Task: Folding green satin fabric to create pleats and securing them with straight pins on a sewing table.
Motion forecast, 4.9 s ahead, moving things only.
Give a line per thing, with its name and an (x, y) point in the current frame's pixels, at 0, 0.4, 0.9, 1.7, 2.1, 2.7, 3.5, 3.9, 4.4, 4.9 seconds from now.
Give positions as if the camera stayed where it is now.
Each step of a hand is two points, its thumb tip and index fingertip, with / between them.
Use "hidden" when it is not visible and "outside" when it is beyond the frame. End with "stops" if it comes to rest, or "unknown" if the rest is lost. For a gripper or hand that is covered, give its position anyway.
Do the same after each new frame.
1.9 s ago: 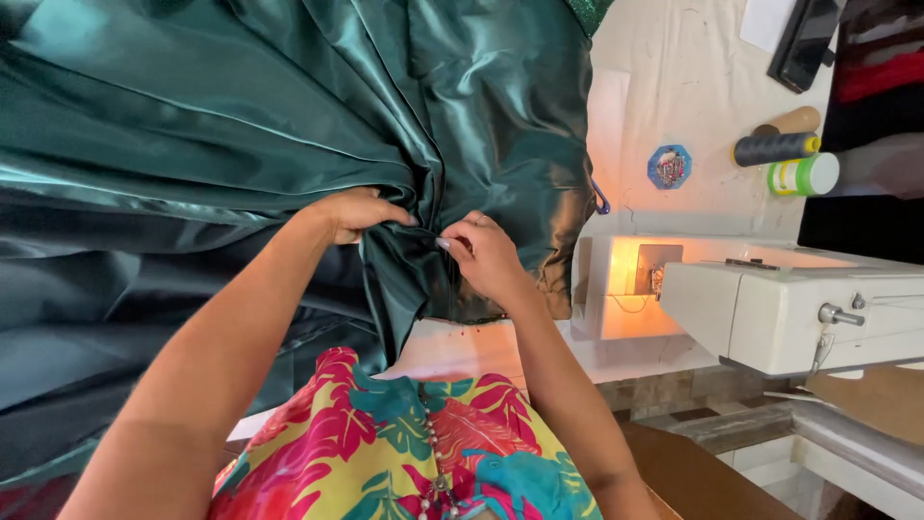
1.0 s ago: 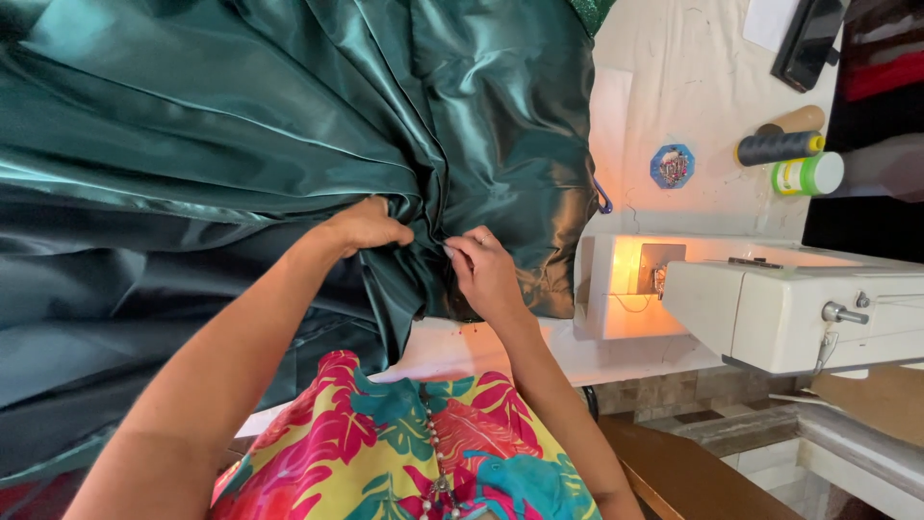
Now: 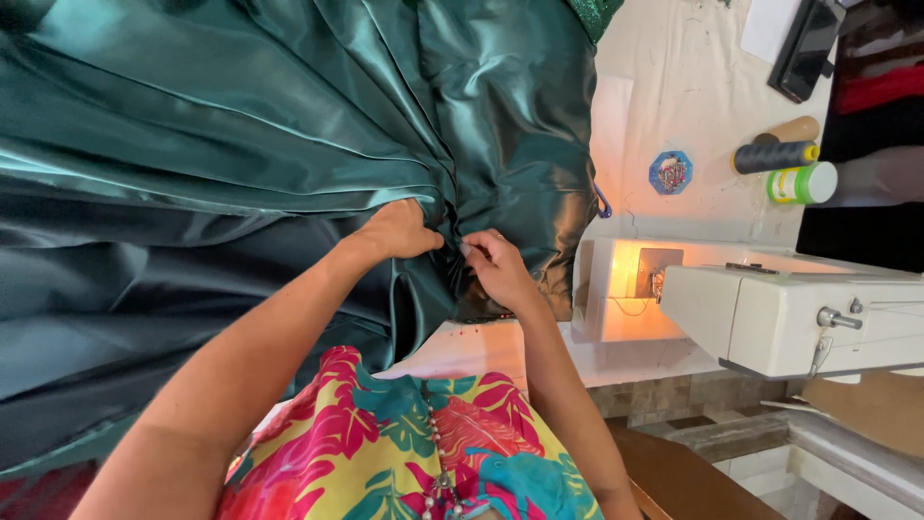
dark green satin dress: (328, 156) (328, 155) (327, 154) (327, 156) (327, 155) (323, 156) (308, 162) (313, 172) (304, 174) (314, 177)
left hand: (448, 239)/(418, 227) (454, 243)/(421, 236) (445, 238)/(420, 205) (429, 247)/(410, 226) (435, 248)/(411, 226) (442, 252)/(416, 229) (456, 197)/(435, 191) (433, 280)/(431, 281) (452, 265)/(446, 240) (456, 269)/(443, 248)
right hand: (466, 249)/(463, 242) (459, 249)/(459, 244) (464, 250)/(460, 243) (457, 255)/(455, 249) (452, 256)/(454, 249) (459, 255)/(453, 248) (484, 261)/(479, 235) (481, 270)/(479, 250) (473, 230)/(461, 222) (470, 233)/(477, 233)

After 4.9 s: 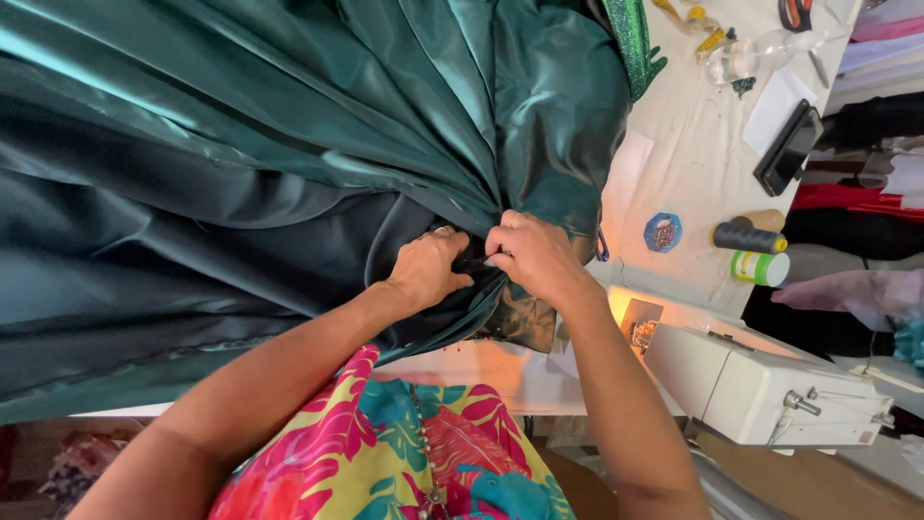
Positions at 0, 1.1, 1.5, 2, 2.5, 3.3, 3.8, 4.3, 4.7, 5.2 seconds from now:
dark green satin dress: (346, 159) (345, 159) (343, 155) (346, 159) (349, 154) (377, 131) (435, 123) (437, 129) (445, 130) (437, 133)
left hand: (465, 283)/(457, 259) (461, 270)/(449, 270) (459, 278)/(447, 269) (460, 277)/(446, 270) (461, 273)/(445, 269) (466, 269)/(455, 270) (445, 266)/(445, 267) (439, 253)/(444, 253) (442, 234)/(460, 247) (464, 280)/(463, 263)
right hand: (496, 253)/(503, 256) (473, 253)/(489, 257) (474, 265)/(484, 266) (486, 282)/(484, 260) (479, 282)/(481, 271) (480, 297)/(504, 265) (453, 338)/(447, 316) (515, 302)/(513, 285) (475, 298)/(504, 280) (481, 303)/(493, 287)

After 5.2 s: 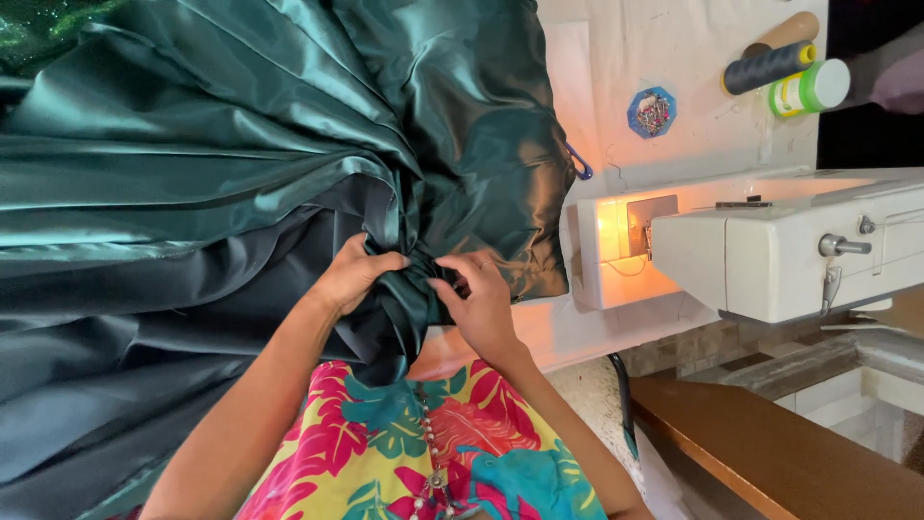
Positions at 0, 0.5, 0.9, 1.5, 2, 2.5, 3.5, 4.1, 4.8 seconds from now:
dark green satin dress: (308, 144) (306, 148) (302, 148) (302, 150) (296, 149) (288, 151) (254, 178) (251, 212) (254, 202)
left hand: (410, 266)/(409, 249) (395, 261)/(401, 245) (412, 257)/(414, 243) (430, 263)/(431, 242) (433, 258)/(424, 237) (430, 247)/(408, 253) (430, 248)/(407, 246) (433, 270)/(412, 228) (400, 236)/(394, 220)
right hand: (434, 281)/(438, 261) (444, 268)/(443, 262) (454, 264)/(449, 259) (459, 263)/(454, 258) (458, 265)/(453, 262) (443, 268)/(443, 263) (430, 249)/(425, 246) (401, 222)/(419, 240) (403, 227)/(421, 217)

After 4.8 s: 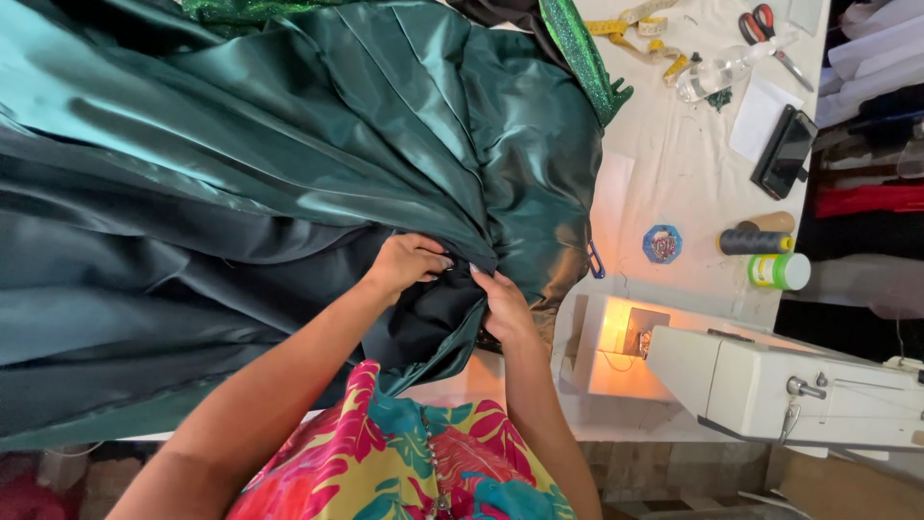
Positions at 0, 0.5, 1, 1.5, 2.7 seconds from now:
dark green satin dress: (339, 195) (346, 187) (362, 178) (409, 164) (376, 178)
left hand: (446, 268)/(441, 253) (441, 259)/(446, 249) (431, 283)/(442, 263) (496, 276)/(498, 263) (406, 339)/(406, 340)
right hand: (461, 260)/(469, 258) (460, 258)/(465, 258) (462, 296)/(482, 250) (514, 295)/(511, 289) (546, 300)/(600, 296)

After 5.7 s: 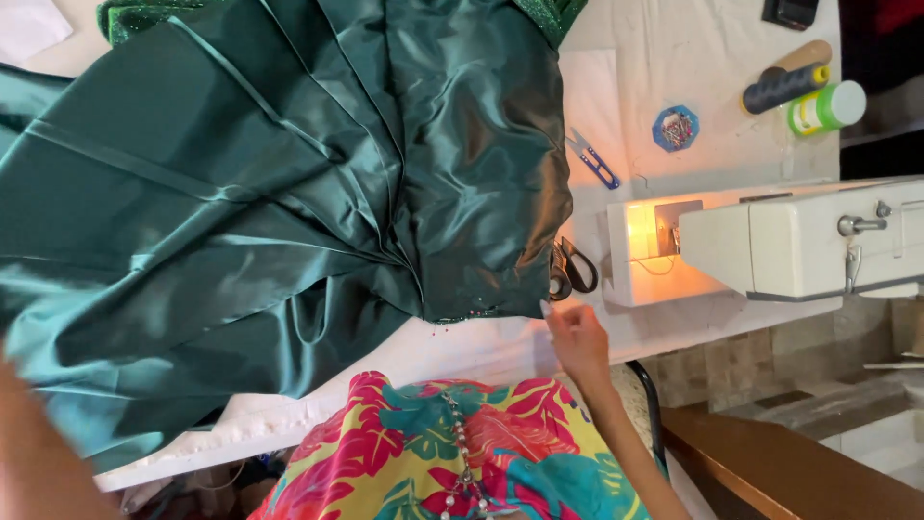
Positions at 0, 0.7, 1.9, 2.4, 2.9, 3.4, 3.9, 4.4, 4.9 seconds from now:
dark green satin dress: (303, 202) (393, 177) (383, 152) (389, 105) (452, 48) (471, 127) (567, 184) stops
left hand: (116, 244)/(67, 212) (196, 148)/(151, 103) (451, 156)/(433, 100) (407, 19)/outside (447, 111)/(440, 61) (438, 177)/(434, 127) (470, 323)/(499, 272) (472, 350)/(506, 308) (481, 354)/(511, 317)
right hand: (543, 312)/(560, 320) (595, 306)/(584, 315) (449, 278)/(447, 277) (439, 244)/(434, 258) (444, 216)/(433, 215) (467, 317)/(465, 312) (494, 365)/(493, 365) (518, 368)/(516, 364) (528, 320)/(518, 339)

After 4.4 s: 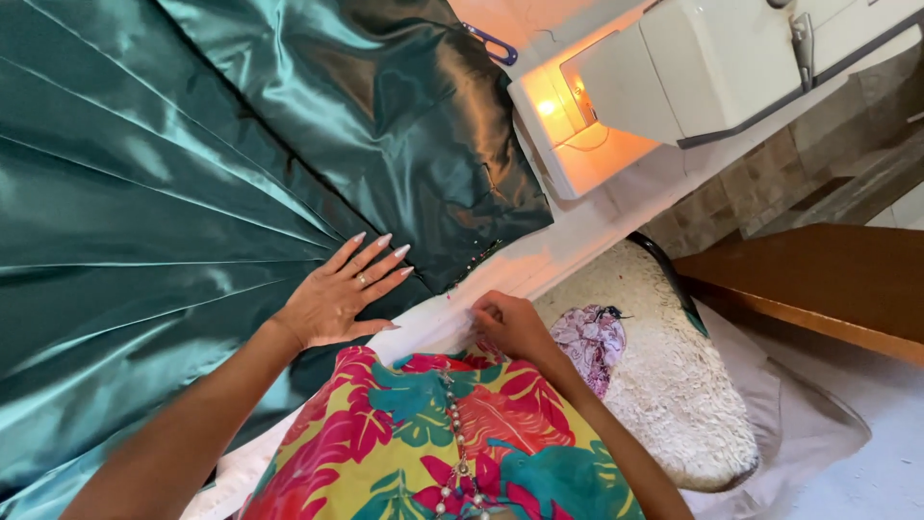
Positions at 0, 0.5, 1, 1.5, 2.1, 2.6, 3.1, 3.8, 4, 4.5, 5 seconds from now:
dark green satin dress: (231, 166) (231, 166) (231, 166) (231, 166) (293, 170) (285, 169) (282, 172) (276, 174) stops
left hand: (400, 329)/(415, 269) (413, 327)/(425, 277) (408, 328)/(420, 291) (422, 325)/(426, 279) (475, 281)/(457, 258) (464, 266)/(462, 256) (474, 255)/(482, 260) (467, 255)/(476, 260) (468, 256)/(475, 257) (467, 257)/(472, 260) (464, 261)/(470, 265)
right hand: (475, 312)/(474, 308) (448, 269)/(455, 288) (445, 280)/(451, 288) (447, 284)/(453, 286) (482, 247)/(482, 236) (507, 219)/(499, 216) (505, 245)/(504, 253) (502, 232)/(504, 246) stops

